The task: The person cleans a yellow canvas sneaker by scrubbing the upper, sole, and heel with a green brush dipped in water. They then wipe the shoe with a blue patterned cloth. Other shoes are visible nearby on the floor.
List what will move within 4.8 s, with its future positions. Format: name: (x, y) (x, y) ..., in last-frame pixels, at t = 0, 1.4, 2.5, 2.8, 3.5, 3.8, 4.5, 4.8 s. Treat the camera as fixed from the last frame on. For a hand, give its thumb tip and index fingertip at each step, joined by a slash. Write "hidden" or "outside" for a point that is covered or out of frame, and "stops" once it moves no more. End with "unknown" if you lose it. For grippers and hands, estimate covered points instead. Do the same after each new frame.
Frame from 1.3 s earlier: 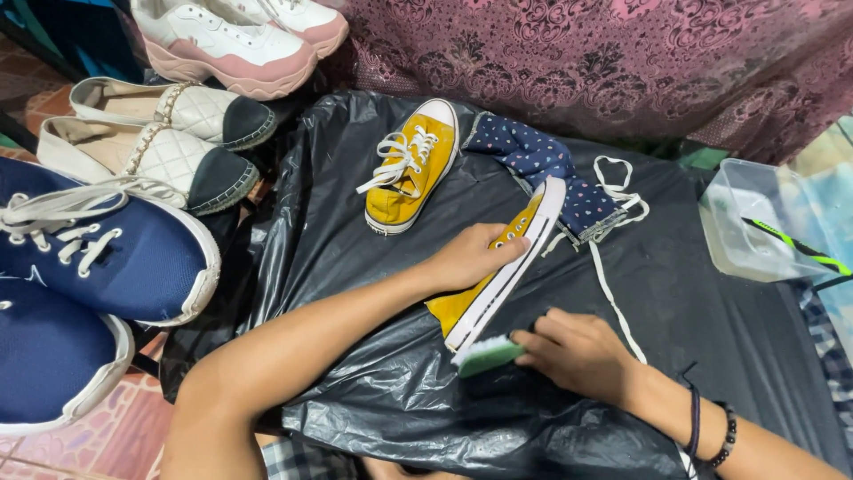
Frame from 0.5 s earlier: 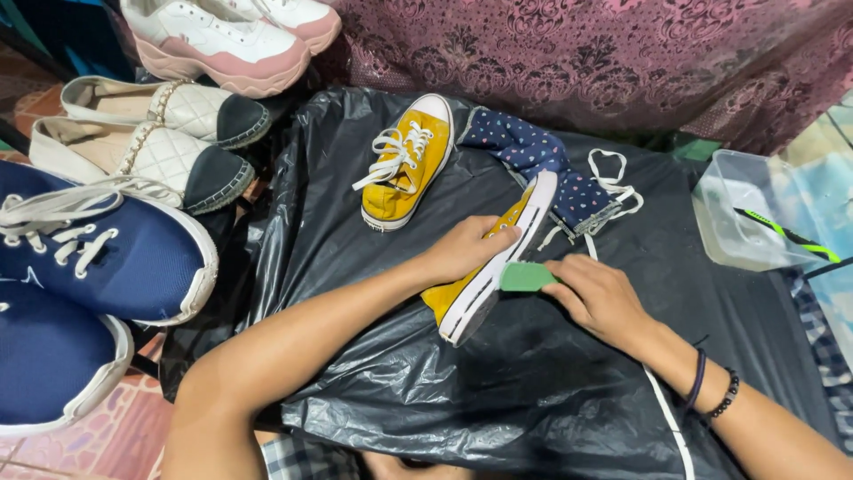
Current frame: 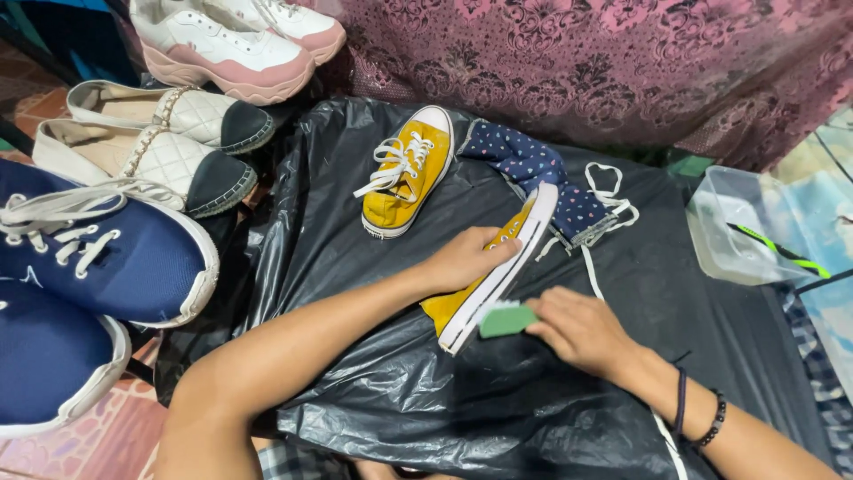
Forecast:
green scrub brush: (516, 319) (524, 308) (538, 290) (539, 289) (511, 343) (518, 324) (531, 295) (514, 314)
right hand: (524, 325)/(526, 308) (535, 319)/(549, 321) (536, 304)/(556, 304) (537, 303)/(556, 303) (521, 350)/(536, 341) (528, 329)/(538, 322) (540, 304)/(556, 303) (526, 324)/(538, 318)

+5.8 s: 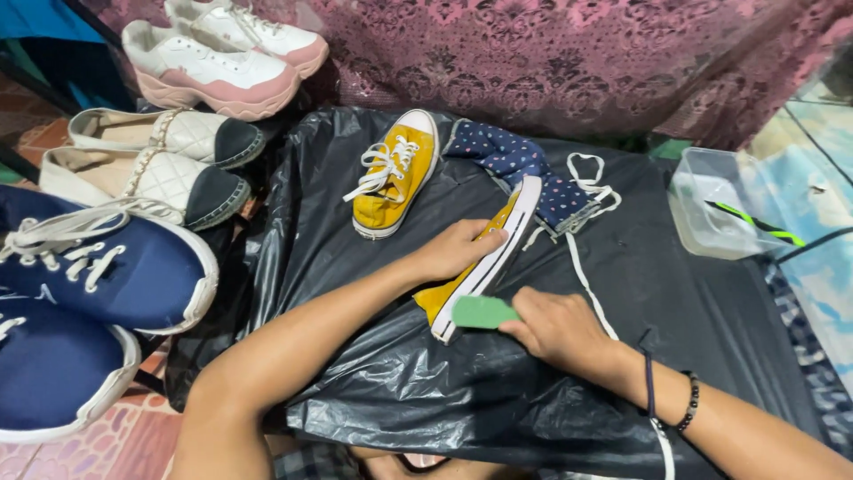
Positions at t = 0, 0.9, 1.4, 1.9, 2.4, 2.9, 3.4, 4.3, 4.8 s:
green scrub brush: (492, 313) (516, 276) (495, 315) (515, 282) (527, 265) (522, 274) (516, 304) (527, 274) (540, 256)
right hand: (499, 326)/(524, 317) (524, 291)/(544, 292) (501, 327)/(524, 318) (521, 296)/(542, 290) (534, 281)/(556, 283) (533, 289)/(550, 296) (520, 310)/(540, 309) (534, 287)/(557, 281) (546, 270)/(570, 266)

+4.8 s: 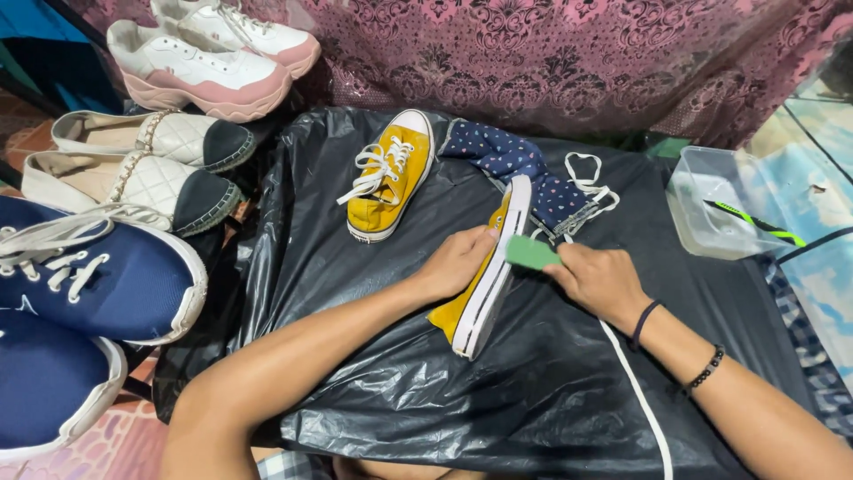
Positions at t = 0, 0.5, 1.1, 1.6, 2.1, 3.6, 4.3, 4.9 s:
yellow canvas sneaker: (490, 272) (486, 270) (487, 269) (480, 270) (479, 267) (484, 298) stops
green scrub brush: (538, 256) (535, 265) (512, 319) (507, 323) (527, 267) (535, 279) (537, 270) (533, 279)
left hand: (491, 230)/(495, 261) (489, 229)/(496, 254) (492, 229)/(500, 245) (497, 232)/(499, 252) (496, 233)/(493, 251) (500, 263)/(501, 282) (497, 247)/(499, 273) (500, 251)/(497, 279)
right hand: (545, 270)/(570, 266) (545, 277)/(567, 276) (520, 331)/(541, 314) (514, 333)/(535, 314) (534, 282)/(559, 274) (540, 289)/(568, 279) (545, 287)/(571, 285) (549, 291)/(541, 266)

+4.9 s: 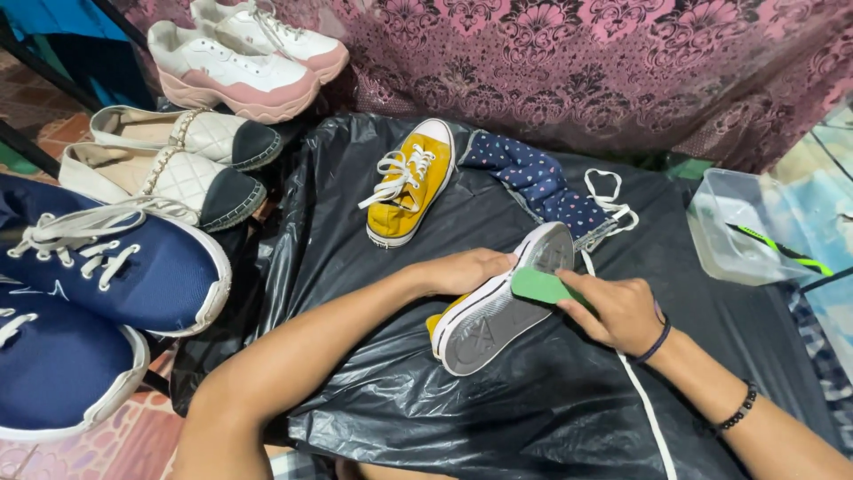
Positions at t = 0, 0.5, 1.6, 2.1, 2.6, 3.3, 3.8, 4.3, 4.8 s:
green scrub brush: (548, 288) (567, 254) (570, 250) (576, 239) (573, 241) (556, 277) (566, 261) (552, 285) (674, 174)
right hand: (563, 300)/(557, 275) (584, 271)/(587, 254) (584, 266)/(606, 272) (589, 258)/(614, 268) (583, 262)/(608, 272) (564, 290)/(591, 288) (577, 275)/(601, 281) (566, 299)/(591, 297) (689, 207)/(718, 190)

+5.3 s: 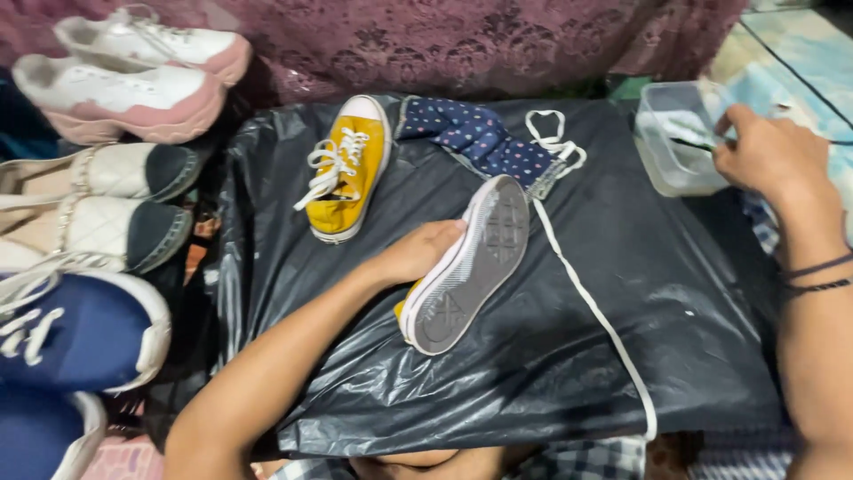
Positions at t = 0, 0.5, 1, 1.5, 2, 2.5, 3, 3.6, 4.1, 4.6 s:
green scrub brush: (701, 136) (686, 153) (687, 169) (687, 168) (680, 137) (691, 122) (693, 120) (689, 116) (685, 107) (684, 108)
right hand: (729, 153)/(734, 132) (715, 167)/(697, 158) (717, 187)/(688, 169) (711, 184)/(683, 163) (683, 138)/(681, 131) (706, 101)/(716, 106) (703, 101)/(710, 105) (702, 98)/(708, 99) (688, 110)/(692, 105) (698, 103)/(712, 103)

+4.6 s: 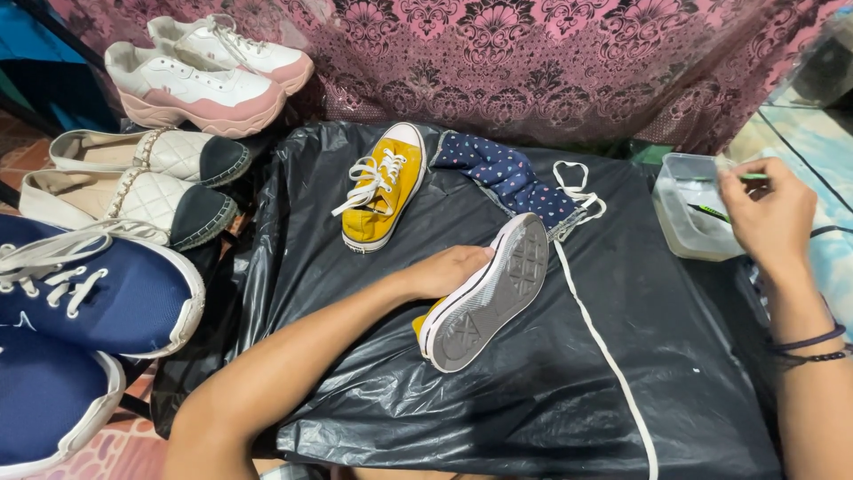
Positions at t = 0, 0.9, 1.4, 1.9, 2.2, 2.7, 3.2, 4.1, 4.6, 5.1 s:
green scrub brush: (713, 179) (728, 176) (726, 179) (715, 184) (729, 169) (707, 176) (704, 186) (707, 185) (709, 186) (703, 190)
right hand: (727, 176)/(740, 178) (762, 170)/(769, 173) (762, 172)/(771, 183) (740, 179)/(750, 179) (755, 172)/(763, 169) (737, 186)/(732, 181) (728, 213)/(730, 197) (727, 207)/(729, 193) (728, 204)/(731, 193) (728, 202)/(720, 195)

